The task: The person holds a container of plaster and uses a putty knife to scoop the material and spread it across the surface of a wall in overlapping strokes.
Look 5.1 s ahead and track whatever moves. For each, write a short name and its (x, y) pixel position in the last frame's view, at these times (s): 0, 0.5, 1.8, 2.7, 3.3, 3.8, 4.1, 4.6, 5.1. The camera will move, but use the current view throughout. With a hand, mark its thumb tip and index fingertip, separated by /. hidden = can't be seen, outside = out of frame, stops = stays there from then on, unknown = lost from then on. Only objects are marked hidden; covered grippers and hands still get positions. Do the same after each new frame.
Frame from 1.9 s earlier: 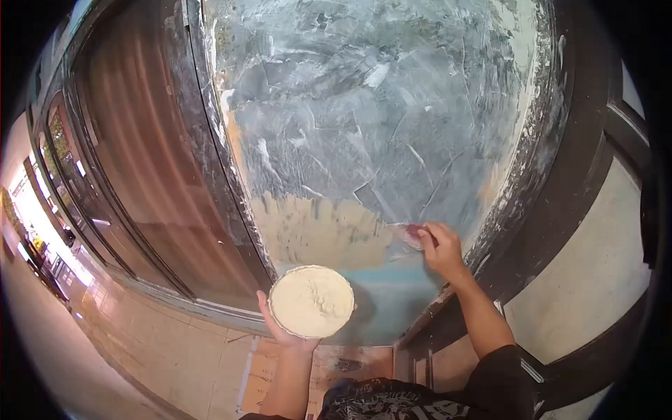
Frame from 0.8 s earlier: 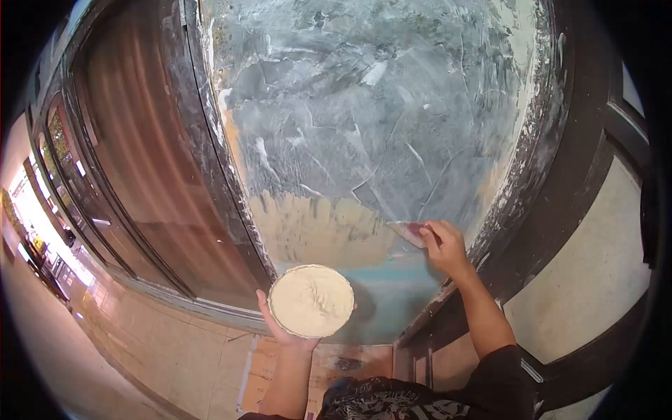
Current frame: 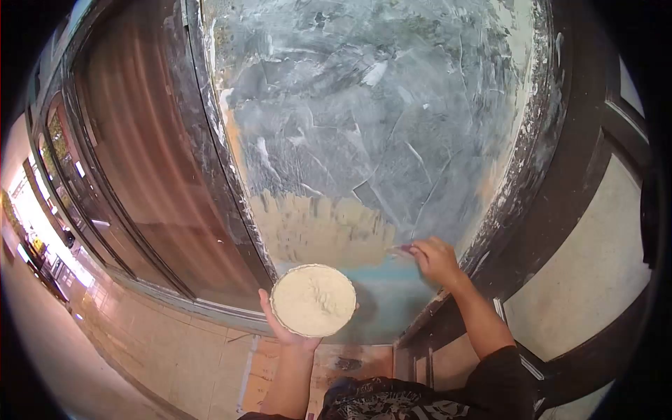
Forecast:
round container of plaster: (314, 300) (315, 303) (334, 307) (310, 287) (304, 274) (260, 259) (244, 258) (232, 265) (222, 261)
red putty knife: (406, 251) (404, 259) (398, 282) (397, 236) (368, 209) (284, 196) (256, 206) (236, 223) (230, 226)
left hand: (260, 291)/(303, 269) (259, 293)/(304, 272) (274, 292)/(326, 269) (239, 276)/(293, 248) (230, 259)/(285, 229) (204, 241)/(253, 216) (196, 243)/(237, 220) (189, 250)/(226, 231) (184, 246)/(220, 227)
right hand: (413, 251)/(412, 246) (410, 256)/(410, 251) (390, 260)/(380, 266) (410, 265)/(392, 261) (382, 250)/(376, 240) (297, 235)/(282, 219) (263, 240)/(249, 225) (244, 251)/(230, 238) (237, 252)/(228, 238)

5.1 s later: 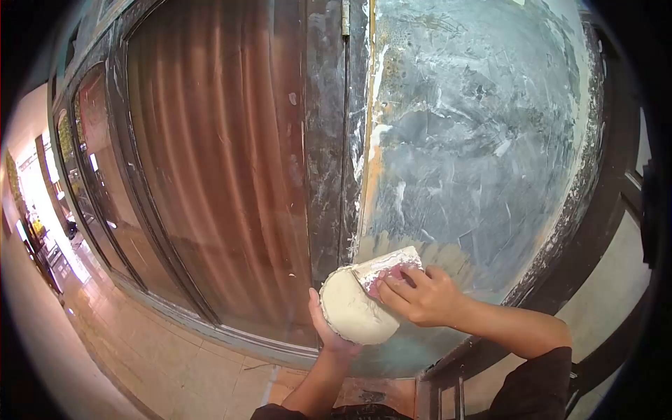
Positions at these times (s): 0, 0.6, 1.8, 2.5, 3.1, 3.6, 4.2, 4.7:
round container of plaster: (359, 304) (340, 312) (318, 317) stops
red putty knife: (387, 271) (389, 227) (387, 222) (384, 225) (389, 212) (384, 224) (383, 230) (388, 222)
left hand: (309, 289)/(352, 270) (287, 305)/(324, 283) (268, 313)/(303, 290) stops
right hand: (394, 296)/(386, 284) (401, 222)/(402, 217) (397, 214)/(401, 210) (394, 219)/(396, 214) (400, 206)/(402, 200) (397, 217)/(398, 212) (393, 223)/(397, 220) (399, 217)/(402, 214)

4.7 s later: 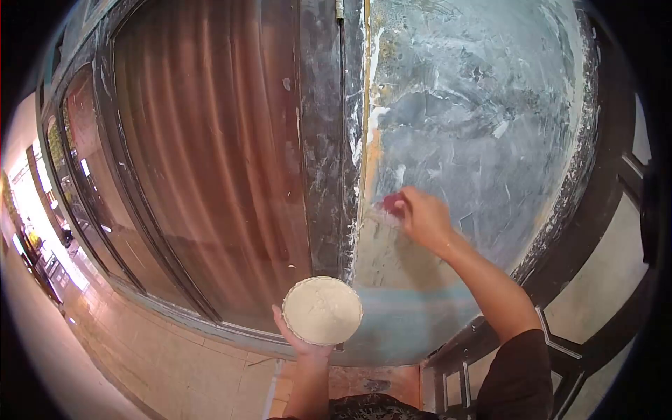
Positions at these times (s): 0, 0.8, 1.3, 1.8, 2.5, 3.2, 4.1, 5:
round container of plaster: (322, 311) (322, 311) (323, 313) (332, 307) (328, 298) (332, 299) (323, 298) (314, 292)
red putty knife: (390, 209) (385, 215) (392, 200) (400, 265) (375, 260) (378, 266) (393, 222) (382, 224)
left hand: (271, 309)/(306, 283) (270, 310)/(303, 284) (272, 311)/(304, 286) (279, 295)/(324, 271) (268, 283)/(314, 261) (274, 283)/(320, 263) (268, 286)/(310, 265) (262, 281)/(303, 261)
right hand: (400, 203)/(403, 200) (394, 213)/(396, 208) (403, 190)/(405, 185) (393, 247)/(399, 249) (388, 290)/(374, 285) (391, 297)/(377, 292) (405, 216)/(404, 208) (392, 217)/(392, 210)

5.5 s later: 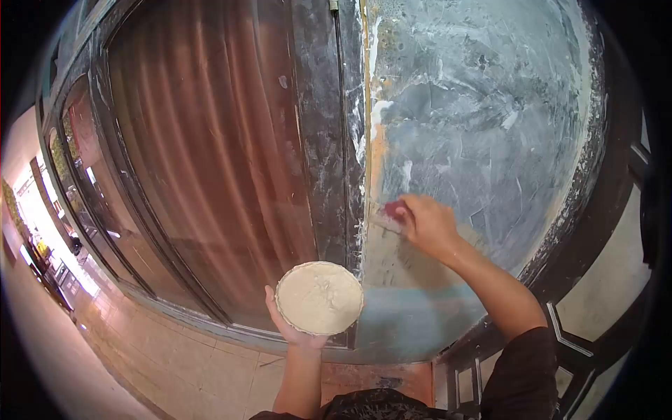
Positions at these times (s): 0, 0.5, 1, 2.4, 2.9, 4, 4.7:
round container of plaster: (319, 298) (317, 301) (314, 302) (316, 310) (318, 310) (384, 288) (449, 279)
red putty knife: (392, 216) (400, 208) (395, 225) (403, 223) (409, 203) (461, 237) (518, 248)
left hand: (264, 290)/(304, 266) (262, 292)/(302, 269) (259, 293)/(300, 269) (260, 301)/(301, 277) (262, 301)/(303, 278) (322, 272)/(381, 245) (393, 269)/(443, 240)
right hand: (401, 209)/(402, 202) (411, 198)/(411, 193) (408, 216)/(407, 208) (417, 215)/(415, 208) (425, 190)/(424, 184) (479, 272)/(466, 260) (530, 280)/(523, 269)

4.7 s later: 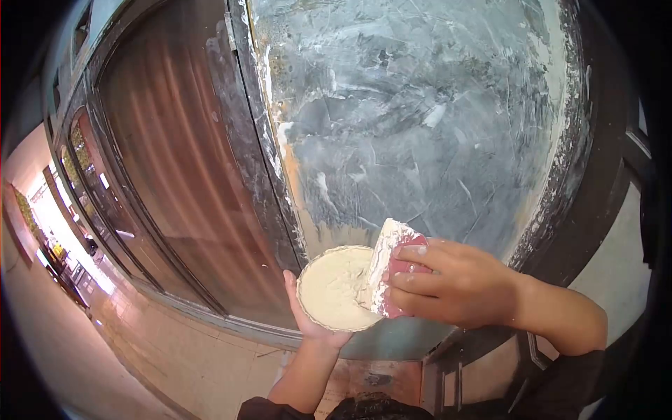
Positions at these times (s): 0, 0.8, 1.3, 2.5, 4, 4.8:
round container of plaster: (343, 288) (362, 288) (327, 277) (257, 269) stops
red putty knife: (397, 269) (407, 269) (356, 248) (324, 209) (331, 217) (323, 236)
left hand: (285, 272)/(338, 250) (302, 274)/(356, 252) (271, 263)/(321, 243) (215, 264)/(247, 244) stops
right hand: (413, 307)/(400, 294) (427, 294)/(414, 283) (389, 253)/(380, 244) (331, 203)/(339, 198) (337, 216)/(346, 211) (330, 235)/(339, 231)

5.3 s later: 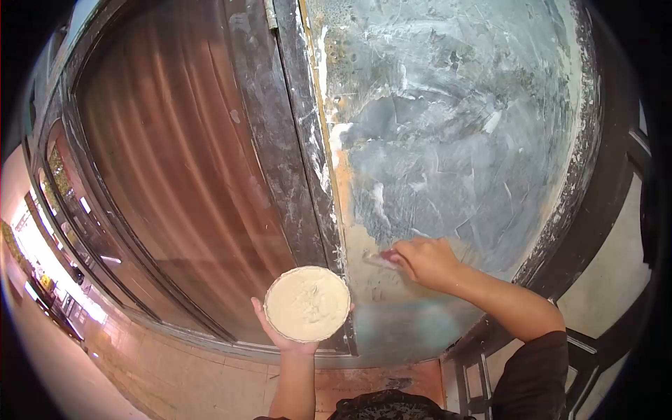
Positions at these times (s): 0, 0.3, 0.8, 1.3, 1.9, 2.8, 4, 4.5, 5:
round container of plaster: (308, 303) (315, 306) (358, 302) (416, 314) (436, 321) (351, 326) (335, 326) stops
red putty knife: (385, 258) (405, 226) (428, 272) (477, 287) (487, 295) (403, 238) (403, 231) (406, 228) (403, 242)
left hand: (252, 301)/(289, 273) (256, 303)/(293, 275) (296, 293)/(347, 267) (357, 306)/(408, 277) (381, 318)/(427, 288) (295, 330)/(331, 300) (281, 328)/(316, 300) (284, 324)/(322, 296) (283, 322)/(318, 295)
right hand: (395, 258)/(402, 254) (423, 221)/(422, 214) (444, 304)/(433, 297) (489, 315)/(482, 310) (499, 314)/(492, 311) (413, 232)/(412, 224) (415, 224)/(413, 217) (416, 219)/(415, 212) (415, 235)/(414, 226)

